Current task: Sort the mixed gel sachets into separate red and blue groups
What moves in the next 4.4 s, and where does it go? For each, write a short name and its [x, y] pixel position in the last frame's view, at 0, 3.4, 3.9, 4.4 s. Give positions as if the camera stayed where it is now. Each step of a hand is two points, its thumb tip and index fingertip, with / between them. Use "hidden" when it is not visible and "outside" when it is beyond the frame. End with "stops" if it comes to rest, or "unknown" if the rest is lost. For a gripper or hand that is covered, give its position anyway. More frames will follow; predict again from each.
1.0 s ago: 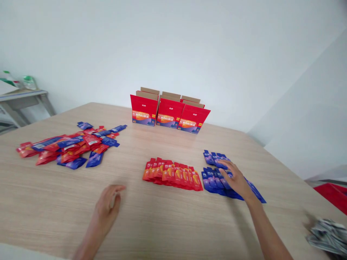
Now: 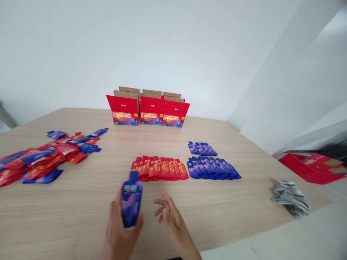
blue gel sachet: [131, 201] [215, 151] stops
red gel sachet: hidden [38, 167] [98, 153] [138, 143]
left hand: [133, 207]/[114, 189] [53, 165]/[22, 171] unknown
right hand: [165, 210]/[161, 194] [190, 216]/[187, 208] stops

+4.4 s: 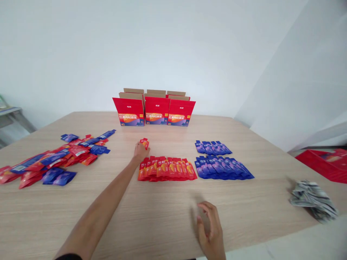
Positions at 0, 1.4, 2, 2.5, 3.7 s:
red gel sachet: [89, 160] hidden [86, 158] [160, 170] [157, 145]
left hand: [148, 147]/[143, 143] [101, 152]/[96, 151] [93, 165]/[95, 159] [159, 188]/[167, 174] [148, 149]/[149, 146]
right hand: [200, 215]/[197, 207] [201, 216]/[199, 206] [190, 210]/[187, 205] [164, 176]/[157, 185] [157, 145]/[159, 146]

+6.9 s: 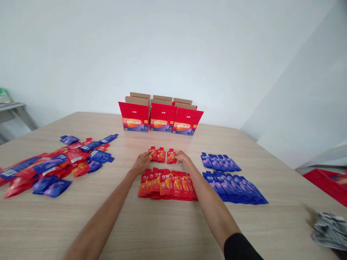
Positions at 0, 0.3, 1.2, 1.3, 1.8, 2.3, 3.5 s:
right hand: [170, 156]/[172, 157] [167, 155]/[169, 155] [162, 164]/[161, 154] [162, 163]/[161, 154] [163, 163]/[160, 154] [164, 162]/[161, 153] [165, 158]/[165, 149]

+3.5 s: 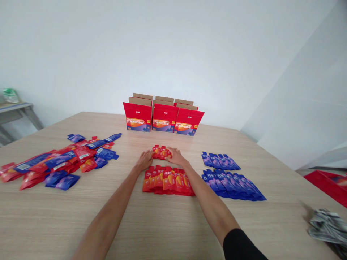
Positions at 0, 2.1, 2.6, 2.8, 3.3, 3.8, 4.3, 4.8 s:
red gel sachet: [88, 165] [115, 160] [181, 153] [183, 156] [176, 155] stops
left hand: [151, 159]/[155, 153] [122, 164]/[117, 158] [157, 158]/[156, 152] [155, 157]/[153, 152] [154, 158]/[156, 155] [154, 159]/[156, 155] [120, 156]/[117, 149] [96, 150]/[85, 147]
right hand: [167, 157]/[167, 149] [159, 156]/[156, 157] [180, 151]/[179, 152] [180, 151]/[182, 151] [175, 153]/[178, 154] [174, 154]/[177, 152] [188, 160]/[189, 155] [198, 176]/[196, 170]

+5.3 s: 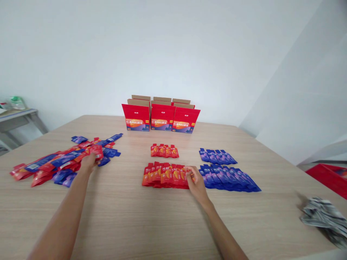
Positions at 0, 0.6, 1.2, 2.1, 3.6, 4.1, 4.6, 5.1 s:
red gel sachet: [96, 152] [167, 165] [185, 151] [181, 153] stops
red gel sachet: hidden hidden hidden hidden hidden hidden [90, 142] [142, 147]
left hand: [102, 151]/[102, 152] [171, 167]/[169, 173] [156, 151]/[154, 148] [154, 152]/[153, 149] unknown
right hand: [186, 172]/[183, 169] [171, 163]/[168, 164] [184, 148]/[186, 148] [181, 151]/[184, 151] [183, 145]/[183, 140] [191, 140]/[190, 137] [189, 138]/[187, 139] [154, 152]/[152, 154]

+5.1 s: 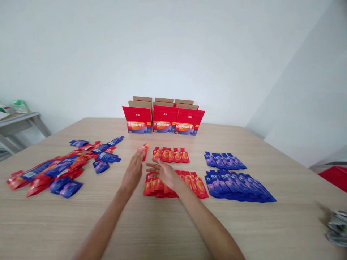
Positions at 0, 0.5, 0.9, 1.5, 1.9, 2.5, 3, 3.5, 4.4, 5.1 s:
red gel sachet: [143, 152] [171, 153] [165, 151] [163, 153] [162, 155] stops
left hand: [138, 163]/[143, 151] [152, 179]/[155, 169] [153, 163]/[157, 152] [155, 162]/[159, 156] [155, 162]/[158, 156] [158, 163]/[160, 154] [158, 161]/[161, 154] [158, 161]/[160, 155] [158, 161]/[159, 154] [101, 157]/[99, 154]
right hand: [156, 159]/[153, 161] [171, 147]/[171, 149] [165, 147]/[167, 147] [163, 150]/[166, 151] [164, 153]/[167, 153] [167, 166]/[168, 154] [167, 163]/[167, 153] [165, 163]/[167, 153] [166, 162]/[167, 158] [167, 163]/[163, 159]

